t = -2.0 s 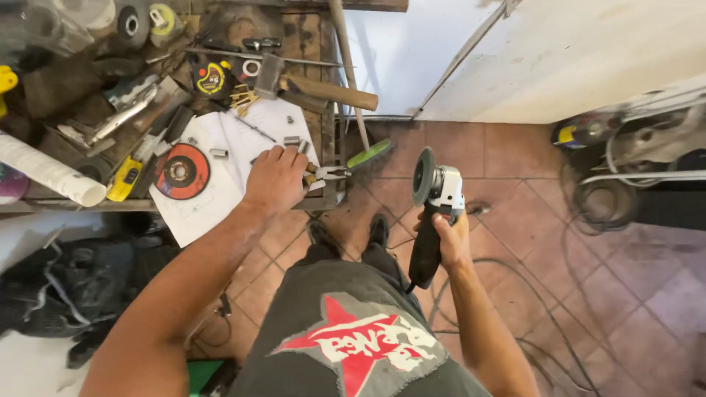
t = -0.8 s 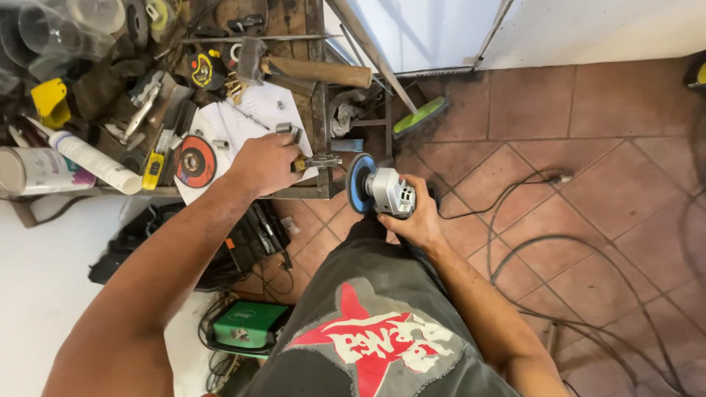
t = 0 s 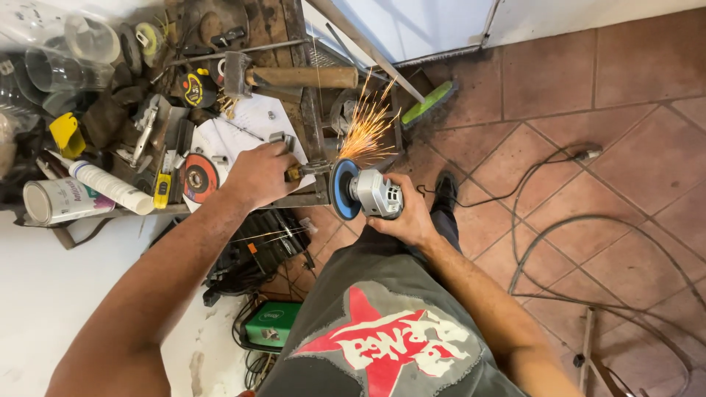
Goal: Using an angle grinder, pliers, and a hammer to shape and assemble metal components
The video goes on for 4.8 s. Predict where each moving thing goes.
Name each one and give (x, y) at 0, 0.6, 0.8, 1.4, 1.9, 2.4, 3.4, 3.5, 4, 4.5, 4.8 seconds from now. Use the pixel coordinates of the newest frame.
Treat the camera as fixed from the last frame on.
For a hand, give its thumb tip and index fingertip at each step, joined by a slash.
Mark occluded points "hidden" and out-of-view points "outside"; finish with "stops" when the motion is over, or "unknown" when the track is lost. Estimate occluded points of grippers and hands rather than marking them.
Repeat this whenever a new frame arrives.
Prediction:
angle grinder: (373, 194) (389, 198) (394, 191) (389, 160) (258, 184) (217, 194) (232, 192) (236, 189) (182, 225) stops
yellow-handled pliers: (300, 171) (300, 172) (300, 171) (290, 194) (263, 227) (239, 239) (280, 223) (278, 219) (269, 230) (263, 234) (247, 242)
small metal piece: (329, 165) (330, 166) (331, 166) (310, 167) (252, 194) (235, 212) (282, 193) (278, 189) (276, 200) (255, 204) (244, 209)
left hand: (300, 187)/(292, 168) (299, 185)/(291, 167) (296, 179)/(288, 165) (295, 208)/(291, 193) (280, 251)/(272, 206) (247, 251)/(241, 235) (285, 243)/(281, 225) (282, 240)/(278, 218) (271, 250)/(270, 228) (262, 260)/(270, 221) (248, 268)/(266, 226)
right hand: (368, 222)/(385, 174) (384, 226)/(403, 179) (392, 218)/(409, 169) (387, 189)/(410, 118) (287, 158)/(279, 153) (271, 189)/(274, 197) (298, 215)/(299, 182) (299, 214)/(302, 181) (252, 213)/(227, 211) (253, 212)/(246, 205) (247, 214)/(244, 206)

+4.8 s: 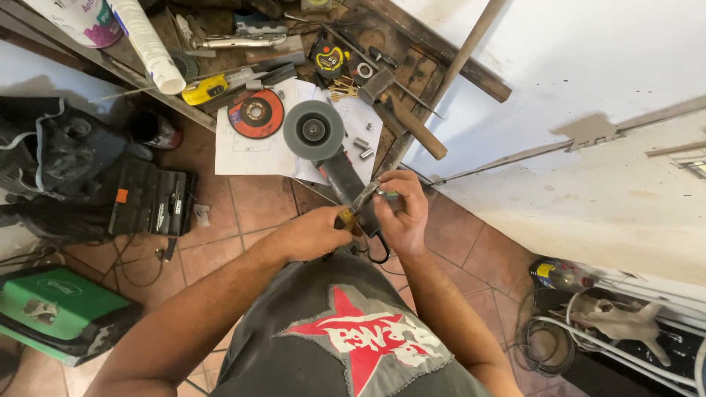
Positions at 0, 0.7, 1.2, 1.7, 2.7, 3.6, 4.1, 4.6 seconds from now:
angle grinder: (334, 165) (334, 165) (334, 165) (334, 165) (334, 165) (382, 177) (510, 292) (495, 282)
yellow-handled pliers: (351, 213) (345, 213) (332, 219) (327, 225) (329, 225) (294, 194) (348, 211) (349, 247)
small metal piece: (378, 190) (375, 187) (353, 190) (345, 193) (343, 190) (313, 168) (374, 190) (366, 215)
left hand: (355, 235)/(362, 210) (346, 227)/(341, 200) (332, 241)/(335, 241) (339, 229)/(318, 251) (331, 246)/(335, 243) (294, 214)/(295, 212) (351, 223)/(348, 214) (351, 255)/(355, 261)
right hand: (377, 194)/(382, 188) (378, 193)/(382, 186) (357, 195)/(359, 189) (347, 197)/(350, 191) (346, 198)/(347, 192) (371, 236)/(404, 210) (494, 292)/(488, 270) (489, 289)/(496, 271)

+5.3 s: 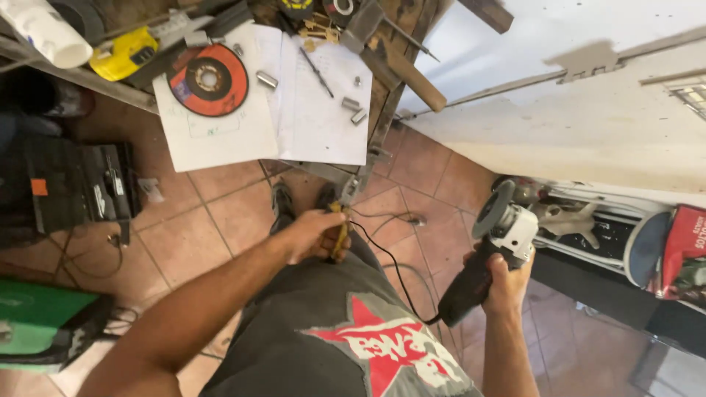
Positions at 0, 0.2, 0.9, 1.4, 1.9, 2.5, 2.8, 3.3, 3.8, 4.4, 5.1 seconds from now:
angle grinder: (491, 251) (479, 245) (375, 210) (363, 195) (386, 205) (385, 206) (381, 207) (417, 238) (466, 233) (491, 248) (478, 239)
yellow-handled pliers: (341, 216) (334, 214) (317, 200) (307, 201) (316, 192) (315, 191) (318, 194) (322, 182) (314, 209) (308, 202) (307, 196)
small metal piece: (356, 180) (355, 179) (349, 182) (349, 180) (349, 178) (348, 176) (353, 184) (353, 171) (333, 186) (329, 178) (329, 172)
left hand: (347, 217)/(347, 222) (341, 212)/(339, 218) (319, 205)/(318, 213) (314, 202)/(317, 209) (311, 199)/(312, 210) (311, 199)/(313, 208) (314, 201)/(316, 202) (319, 192)/(323, 189) (321, 233)/(308, 215) (308, 219)/(292, 208) (309, 213)/(291, 203)
right hand: (487, 251)/(505, 238) (465, 253)/(479, 229) (361, 252)/(400, 211) (354, 234)/(386, 195) (375, 247)/(411, 209) (375, 247)/(408, 209) (374, 249)/(404, 211) (401, 240)/(421, 221) (464, 226)/(467, 213) (483, 240)/(488, 217) (478, 236)/(479, 211)

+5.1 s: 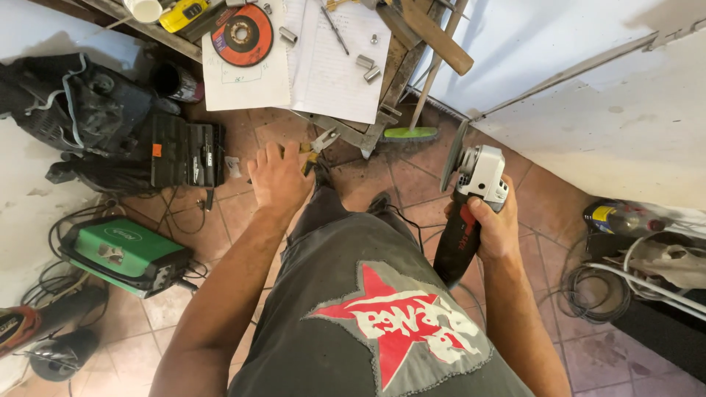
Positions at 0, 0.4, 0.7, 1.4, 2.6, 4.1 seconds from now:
angle grinder: (470, 204) (471, 203) (462, 196) (385, 178) (382, 162) (380, 172)
yellow-handled pliers: (311, 153) (328, 168) (335, 173) (338, 171) (334, 165) (340, 172)
small metal piece: (335, 132) (343, 134) (344, 133) (364, 143) (362, 143) hidden
left hand: (314, 171)/(293, 156) (338, 185)/(337, 182) (341, 181)/(344, 184) (340, 180)/(346, 182) (330, 176)/(336, 183) (340, 180)/(346, 188)
right hand: (468, 199)/(480, 176) (468, 199)/(480, 176) (452, 204)/(475, 179) (376, 211)/(405, 167) (364, 191)/(404, 158) (367, 203)/(406, 168)

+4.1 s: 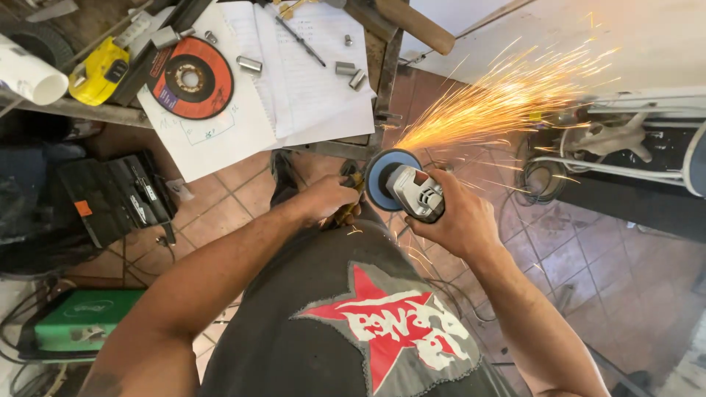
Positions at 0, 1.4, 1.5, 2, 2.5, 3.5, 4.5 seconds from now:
left hand: (356, 200)/(361, 203) (358, 201)/(362, 205) (372, 204)/(357, 192) (362, 198)/(362, 199) (360, 201)/(363, 201) (360, 203)/(351, 186) (365, 204)/(353, 188)

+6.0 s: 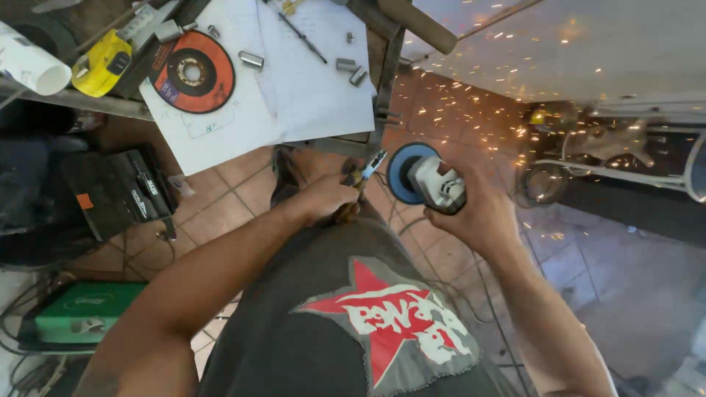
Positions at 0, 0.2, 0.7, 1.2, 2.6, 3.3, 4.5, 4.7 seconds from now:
angle grinder: (430, 180) (411, 187) (421, 175) (447, 190) (504, 188) (414, 84) outside outside
yellow-handled pliers: (359, 182) (353, 185) (358, 184) (356, 184) (255, 85) outside stops
small metal piece: (384, 153) (383, 153) (382, 152) (381, 151) (297, 62) stops
left hand: (363, 207)/(361, 208) (365, 207)/(363, 212) (365, 207)/(360, 212) (353, 196)/(361, 200) (282, 124)/(269, 95) (370, 149)/(353, 100) (333, 123)/(264, 59) (453, 170)/(444, 95)
right hand: (423, 215)/(448, 161) (408, 224)/(430, 176) (420, 209)/(444, 168) (437, 218)/(467, 180) (504, 196)/(515, 156) (430, 67)/(408, 71) (348, 136)/(337, 65) (421, 80)/(418, 10)

